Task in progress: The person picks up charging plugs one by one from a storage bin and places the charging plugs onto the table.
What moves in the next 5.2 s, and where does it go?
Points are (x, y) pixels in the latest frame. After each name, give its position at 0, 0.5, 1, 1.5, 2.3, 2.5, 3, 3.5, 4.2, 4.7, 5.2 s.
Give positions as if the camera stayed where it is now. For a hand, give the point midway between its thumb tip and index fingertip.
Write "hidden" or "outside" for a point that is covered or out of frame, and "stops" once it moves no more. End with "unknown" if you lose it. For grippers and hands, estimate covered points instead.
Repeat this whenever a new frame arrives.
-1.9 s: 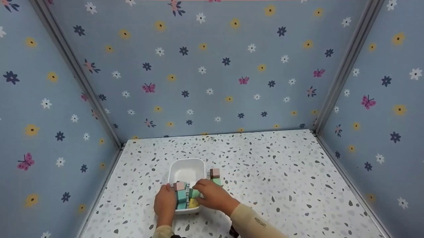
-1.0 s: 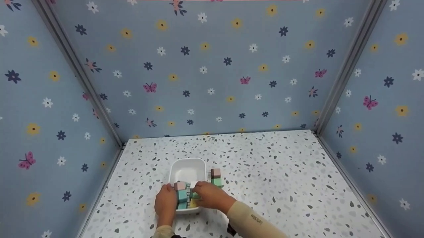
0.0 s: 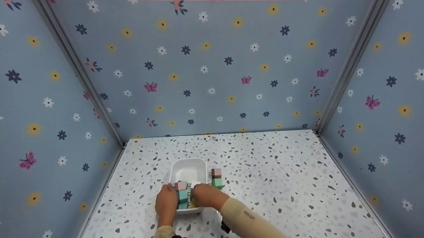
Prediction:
yellow charging plug: (193, 204) (193, 204) hidden hidden hidden hidden (194, 200) (194, 197) (196, 192) (201, 190) (207, 188)
right hand: (190, 198) (192, 199) (190, 198) (190, 198) (189, 200) (189, 199) (191, 196) (193, 192) (194, 186) (196, 183) (203, 182)

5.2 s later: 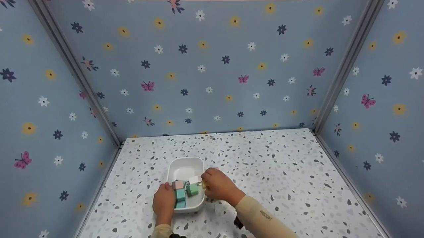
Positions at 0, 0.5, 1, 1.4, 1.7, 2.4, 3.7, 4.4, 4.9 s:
yellow charging plug: (205, 187) (209, 187) (212, 187) (215, 188) (217, 189) (222, 190) (227, 193) stops
right hand: (200, 181) (201, 181) (209, 181) (209, 181) (211, 180) (218, 183) (222, 186) stops

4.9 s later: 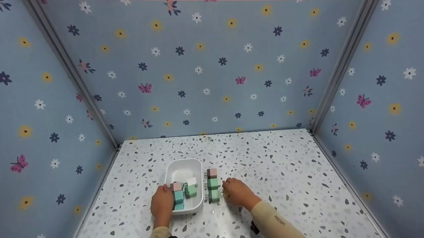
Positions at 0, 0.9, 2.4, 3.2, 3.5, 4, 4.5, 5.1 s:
right hand: (221, 187) (216, 183) (190, 185) (186, 189) stops

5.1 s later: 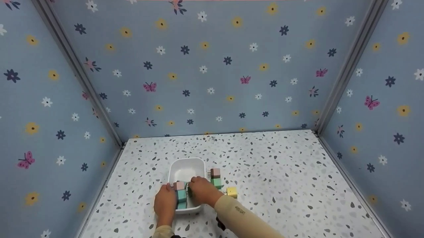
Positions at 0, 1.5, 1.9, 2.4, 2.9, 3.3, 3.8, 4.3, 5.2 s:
green charging plug: (190, 192) (190, 192) (191, 191) (192, 188) (193, 186) (194, 183) (197, 179) (202, 175) (214, 174)
right hand: (188, 189) (188, 186) (189, 186) (190, 183) (191, 182) (191, 179) (195, 175) (199, 172) (211, 169)

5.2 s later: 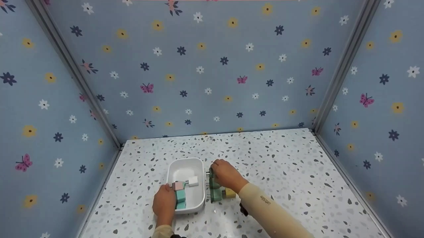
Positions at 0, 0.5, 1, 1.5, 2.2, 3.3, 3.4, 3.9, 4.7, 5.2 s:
green charging plug: (213, 173) (217, 173) (220, 175) (224, 176) (225, 180) stops
right hand: (209, 169) (214, 170) (217, 172) (220, 173) (221, 177) (222, 178) (222, 178) (222, 178) (219, 175) (207, 172)

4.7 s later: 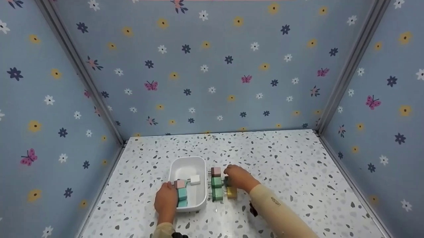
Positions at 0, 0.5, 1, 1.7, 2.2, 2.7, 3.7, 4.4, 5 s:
teal charging plug: (182, 194) (182, 194) (182, 194) (182, 194) (181, 195) (181, 195) (182, 194) (190, 188) (196, 182)
right hand: (221, 175) (209, 171) (193, 176) (176, 189) (176, 191) (176, 191) (179, 191) (187, 182) (192, 177)

